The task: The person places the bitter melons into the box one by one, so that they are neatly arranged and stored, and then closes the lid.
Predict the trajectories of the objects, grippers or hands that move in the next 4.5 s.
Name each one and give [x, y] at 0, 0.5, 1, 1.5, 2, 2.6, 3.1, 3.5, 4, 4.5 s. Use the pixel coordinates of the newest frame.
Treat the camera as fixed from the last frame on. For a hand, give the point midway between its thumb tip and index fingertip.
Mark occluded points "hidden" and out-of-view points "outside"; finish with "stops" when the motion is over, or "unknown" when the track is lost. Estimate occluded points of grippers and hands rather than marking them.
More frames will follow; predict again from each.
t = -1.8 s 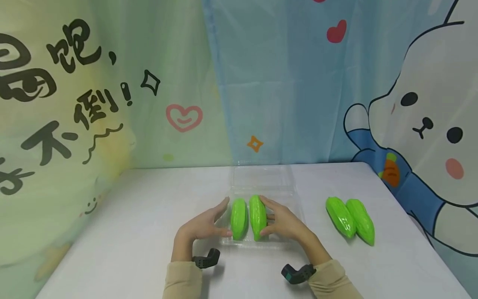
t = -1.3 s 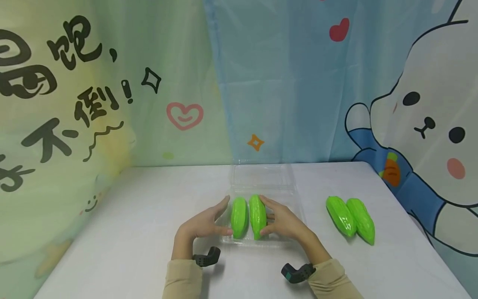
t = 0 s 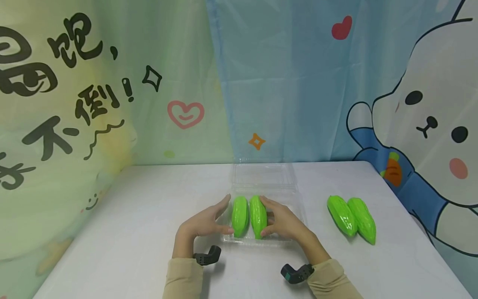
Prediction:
right hand: [265, 213] [265, 213] [265, 214] [264, 213] [262, 214] [262, 214] [262, 213] [263, 210] [264, 202] [270, 198]

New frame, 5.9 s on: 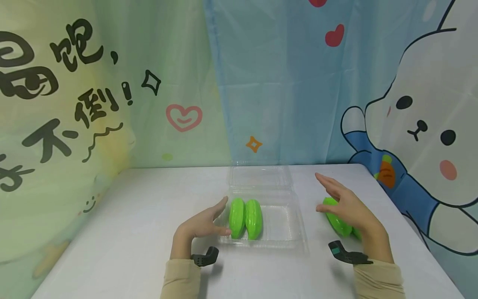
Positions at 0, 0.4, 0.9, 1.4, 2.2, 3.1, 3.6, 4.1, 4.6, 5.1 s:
green bitter melon: [337, 218] [337, 218] [337, 218] [337, 218] [337, 217] [332, 217] [328, 217] [327, 220] stops
right hand: [318, 188] [332, 190] [338, 197] [336, 202] [334, 209] [331, 212] [328, 212] stops

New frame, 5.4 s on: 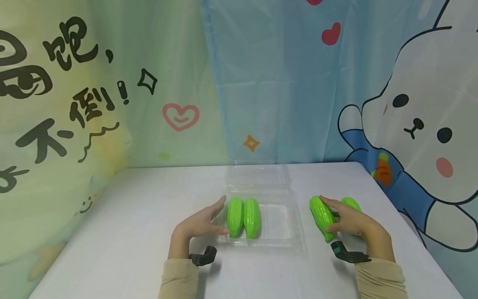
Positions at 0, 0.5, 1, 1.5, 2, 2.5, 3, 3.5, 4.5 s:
green bitter melon: [323, 218] [322, 218] [323, 217] [324, 217] [325, 215] [322, 211] [321, 206] [316, 203] [302, 204]
right hand: [325, 212] [325, 211] [325, 211] [327, 211] [328, 208] [327, 204] [326, 200] [322, 197] [308, 197]

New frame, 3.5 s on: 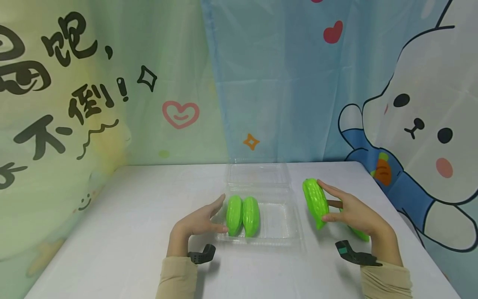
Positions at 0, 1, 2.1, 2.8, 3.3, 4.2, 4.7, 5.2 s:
green bitter melon: [316, 203] [301, 203] [282, 203] [272, 208] [270, 209] [268, 214] stops
right hand: [322, 196] [308, 196] [288, 198] [277, 202] [276, 204] [273, 207] stops

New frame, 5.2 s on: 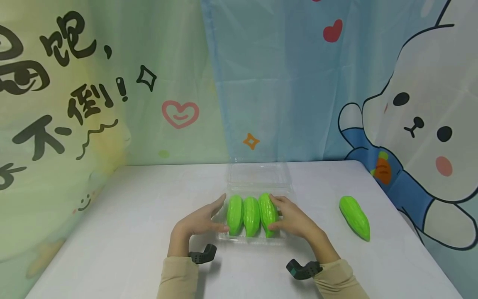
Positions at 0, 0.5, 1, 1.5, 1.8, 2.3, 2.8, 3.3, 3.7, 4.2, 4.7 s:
right hand: [273, 208] [274, 210] [275, 211] [275, 211] [276, 212] [276, 212] [277, 213] [279, 211] [292, 202] [315, 195] [351, 191]

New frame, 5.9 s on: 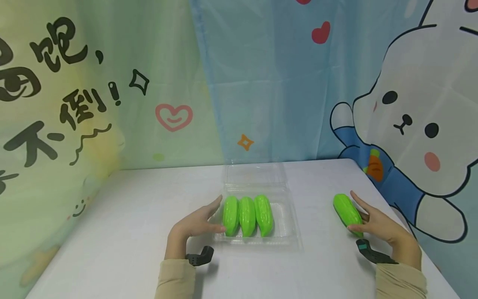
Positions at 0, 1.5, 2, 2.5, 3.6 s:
green bitter melon: [348, 213] [347, 212] [346, 211] [340, 206] [308, 196]
right hand: [351, 207] [347, 206] [346, 205] [341, 201] [311, 193]

